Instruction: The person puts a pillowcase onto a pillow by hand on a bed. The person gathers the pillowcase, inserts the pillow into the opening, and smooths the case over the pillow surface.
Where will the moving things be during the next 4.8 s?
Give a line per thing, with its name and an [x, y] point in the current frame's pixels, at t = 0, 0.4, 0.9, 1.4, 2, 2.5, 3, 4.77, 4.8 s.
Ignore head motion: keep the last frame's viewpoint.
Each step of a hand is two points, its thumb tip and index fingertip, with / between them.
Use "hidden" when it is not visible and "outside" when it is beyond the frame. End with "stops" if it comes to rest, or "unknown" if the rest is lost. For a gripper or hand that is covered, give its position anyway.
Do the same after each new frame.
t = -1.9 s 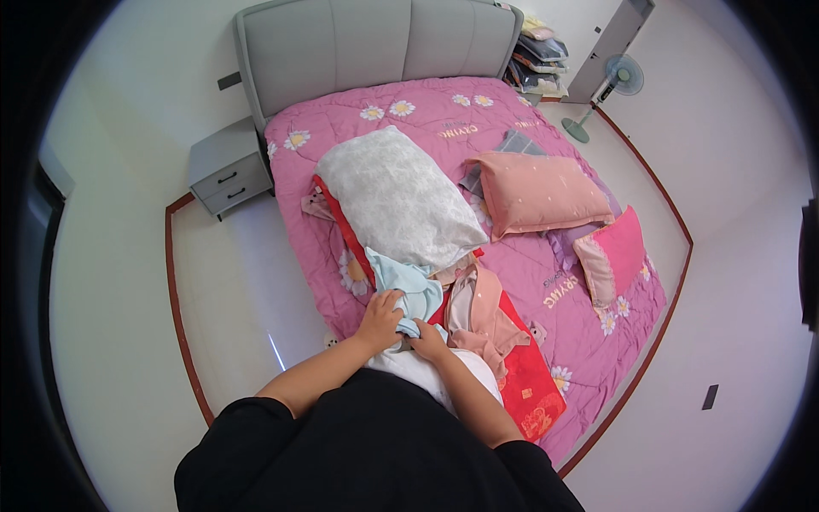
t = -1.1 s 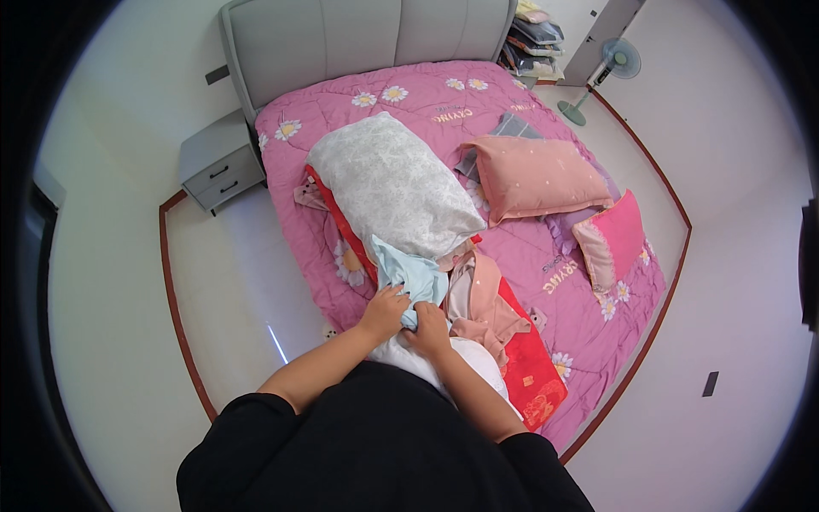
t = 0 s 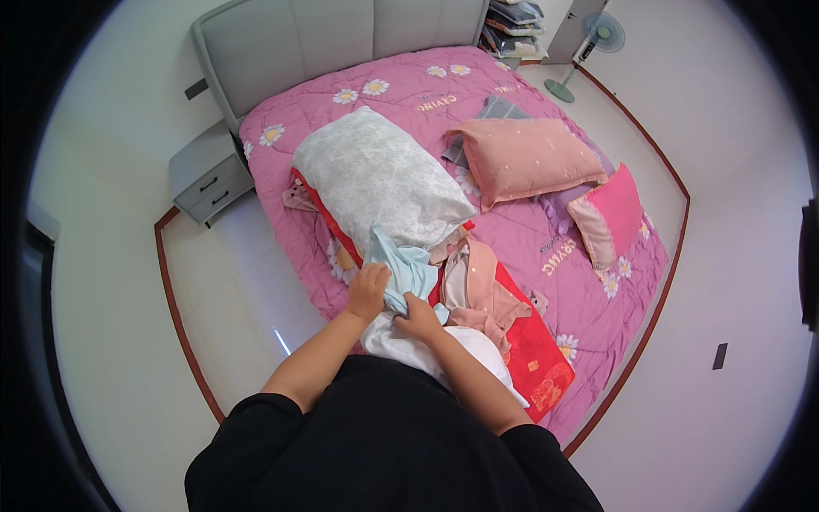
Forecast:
light blue satin pillowcase: [407, 273] [406, 281] [401, 280] [394, 303] [391, 306] [417, 286] [423, 299] [426, 318] [424, 315]
plain white pillow: [435, 351] [433, 352] [433, 352] [431, 356] [430, 358] [438, 352] [436, 362] [435, 370] [435, 370]
left hand: [384, 283]/[388, 272] [396, 319]/[399, 312] [390, 314]/[396, 301] [393, 289]/[388, 270] [374, 309]/[366, 292] [388, 307]/[387, 286] [392, 321]/[394, 301] [387, 340]/[386, 323] [387, 339]/[386, 322]
right hand: [400, 316]/[403, 305] [405, 316]/[408, 307] [401, 321]/[393, 305] [389, 347]/[375, 331] [416, 307]/[414, 301] [450, 264]/[448, 267] [458, 290]/[459, 289] [444, 294]/[444, 296] [447, 294]/[446, 296]

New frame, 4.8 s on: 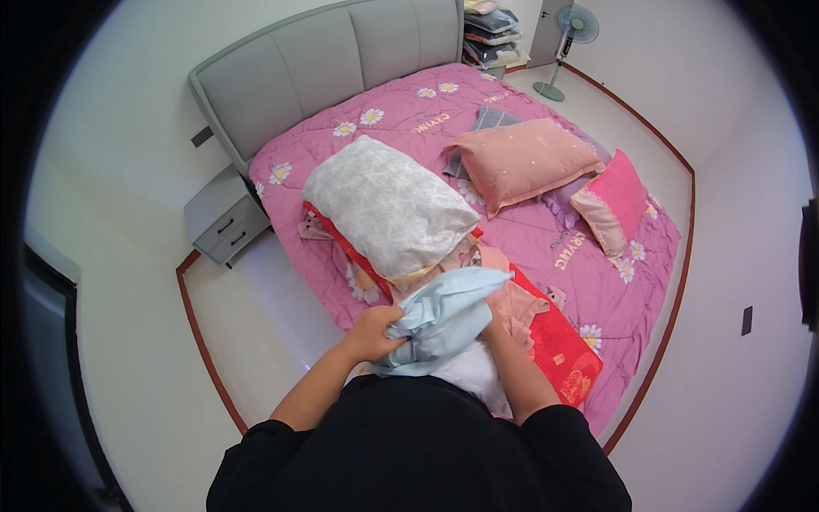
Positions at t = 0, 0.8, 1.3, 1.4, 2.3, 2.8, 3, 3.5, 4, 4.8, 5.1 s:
light blue satin pillowcase: [442, 320] [416, 298] [413, 262] [422, 249] [422, 208] [422, 253] [420, 258] [398, 258] [398, 256] [400, 261] [402, 265]
plain white pillow: [458, 371] [453, 358] [457, 338] [468, 330] [459, 322] [434, 346] stops
left hand: [405, 341]/[402, 325] [367, 335]/[370, 311] [343, 297]/[339, 279] [345, 283]/[341, 264] [406, 223]/[386, 206] [431, 276]/[421, 258] [421, 289]/[412, 270] [404, 290]/[396, 282] [420, 291]/[402, 275] [412, 300]/[412, 297] [412, 298]/[410, 296]
right hand: [463, 300]/[463, 302] [442, 304]/[439, 284] [482, 272]/[480, 258] [502, 258]/[502, 238] [441, 250]/[439, 244] [436, 299]/[425, 300] [418, 314]/[413, 316] [445, 281]/[450, 283] [438, 279]/[444, 283] [439, 263]/[446, 266] [443, 285]/[450, 289]

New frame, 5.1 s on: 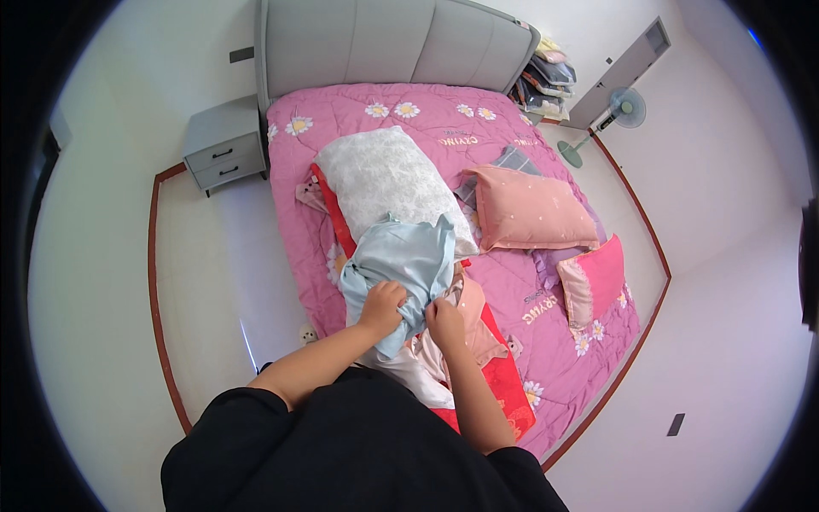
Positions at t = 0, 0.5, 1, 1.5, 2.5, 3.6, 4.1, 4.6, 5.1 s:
light blue satin pillowcase: [399, 271] [394, 273] [392, 274] [390, 279] [389, 282] [386, 283] [379, 294] [369, 300] [381, 295]
plain white pillow: [403, 360] [403, 361] [398, 362] [393, 362] [396, 367] [394, 364] [377, 363] [372, 365] [388, 359]
left hand: [397, 306]/[398, 304] [396, 307]/[403, 290] [391, 304]/[396, 287] [388, 311]/[392, 298] [385, 309]/[392, 301] [376, 315]/[384, 306] [358, 289]/[349, 290] [340, 293]/[339, 297] [357, 294]/[353, 296]
right hand: [431, 304]/[435, 310] [434, 318]/[428, 327] [438, 287]/[433, 300] [399, 328]/[400, 322] [391, 337]/[393, 335] [453, 279]/[438, 282] [401, 304]/[395, 297] [397, 313]/[397, 315] [408, 288]/[419, 284]

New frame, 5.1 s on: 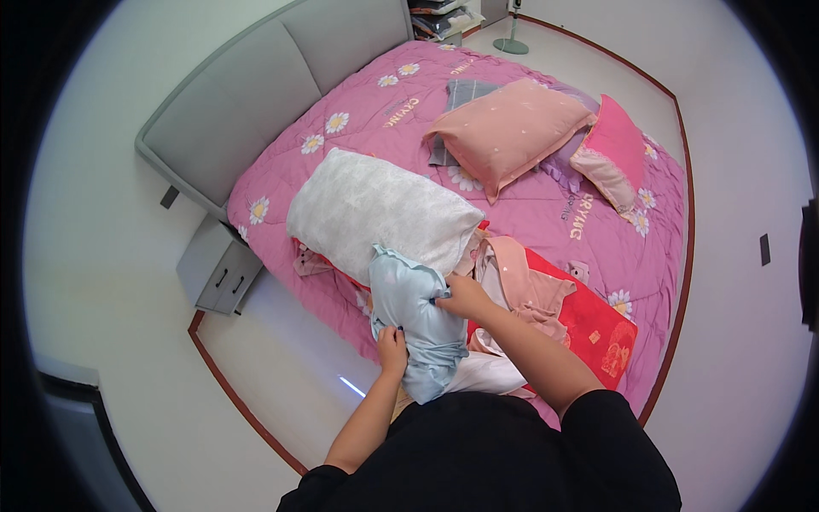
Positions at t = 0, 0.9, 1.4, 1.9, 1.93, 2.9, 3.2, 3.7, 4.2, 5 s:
light blue satin pillowcase: [418, 320] [424, 317] [416, 318] [417, 314] [414, 314] [409, 325] [410, 325] [404, 323] [402, 327] [416, 318]
plain white pillow: [461, 372] [464, 367] [459, 368] [457, 366] [457, 367] [445, 368] [451, 365] [444, 368] [441, 370] [465, 361]
left hand: [399, 331]/[398, 334] [380, 312]/[380, 317] [382, 321]/[382, 324] [428, 350]/[420, 341] [426, 350]/[419, 342] [414, 324]/[402, 295] [402, 323]/[395, 296] [379, 313]/[378, 320] [376, 314]/[383, 319] [393, 279]/[392, 281]
right hand: [436, 303]/[444, 290] [467, 290]/[464, 291] [454, 298]/[446, 296] [454, 341]/[451, 327] [453, 341]/[451, 328] [443, 355]/[439, 349] [435, 313]/[432, 316] [414, 310]/[412, 308] [405, 291]/[413, 294] [423, 273]/[430, 277]

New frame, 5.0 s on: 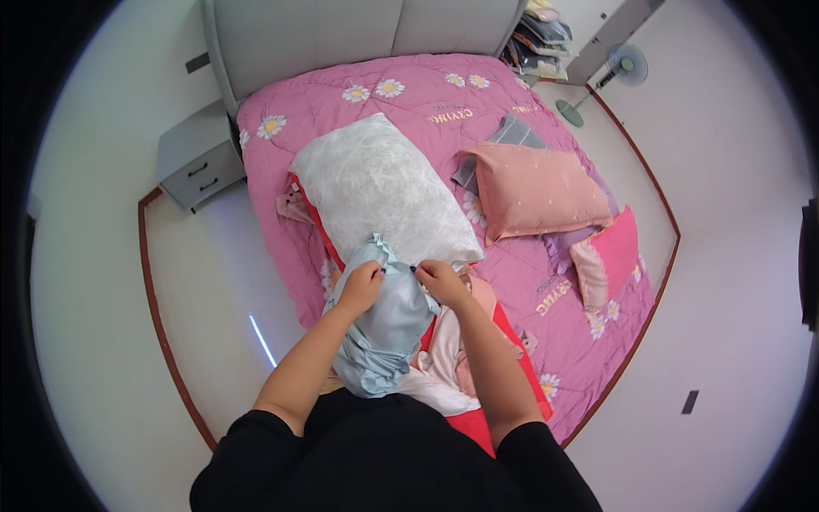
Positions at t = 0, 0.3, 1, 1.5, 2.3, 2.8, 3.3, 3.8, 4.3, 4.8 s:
light blue satin pillowcase: [384, 320] [382, 321] [377, 320] [379, 319] [395, 307] [440, 312] [408, 306] [407, 312] [404, 321] [406, 320]
plain white pillow: [412, 381] [416, 381] [411, 379] [415, 379] [419, 389] [431, 402] [423, 387] [416, 397] [424, 401] [425, 394]
left hand: [382, 274]/[379, 274] [371, 272]/[367, 271] [341, 314]/[339, 313] [355, 316]/[353, 316] [390, 371]/[381, 345] [424, 400]/[430, 371] [390, 363]/[399, 336] [381, 376]/[390, 345] [382, 306]/[410, 292] [391, 302]/[408, 302]
right hand: [411, 282]/[414, 288] [428, 276]/[419, 279] [399, 340]/[398, 324] [391, 329]/[410, 319] [426, 295]/[426, 287] [487, 290]/[482, 281] [446, 316]/[451, 302] [429, 347]/[426, 328] [422, 337]/[412, 323] [419, 331]/[417, 324]

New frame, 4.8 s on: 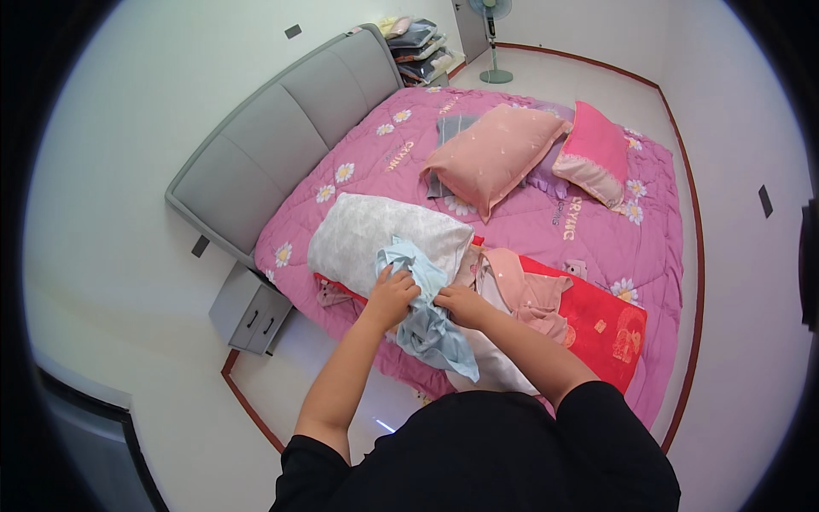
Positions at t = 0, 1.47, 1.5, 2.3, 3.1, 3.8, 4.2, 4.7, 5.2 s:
light blue satin pillowcase: [426, 307] [476, 279] [478, 279] [474, 288] [508, 277] [489, 211] [452, 212] [469, 252] [471, 260]
plain white pillow: [481, 357] [483, 342] [485, 343] [484, 345] [499, 339] [496, 289] [479, 303] [479, 331] [478, 332]
left hand: [405, 301]/[416, 292] [445, 310]/[448, 287] [442, 315]/[444, 292] [483, 341]/[479, 333] [462, 337]/[440, 322] [524, 301]/[520, 287] [510, 292]/[500, 287] [436, 297]/[432, 285] [464, 299]/[462, 286]
right hand: [444, 311]/[438, 306] [534, 320]/[530, 314] [535, 322]/[531, 316] [487, 334]/[482, 310] [537, 324]/[531, 314] [516, 265]/[529, 237] [490, 256]/[484, 257] [483, 303]/[485, 294] [489, 299]/[499, 290]

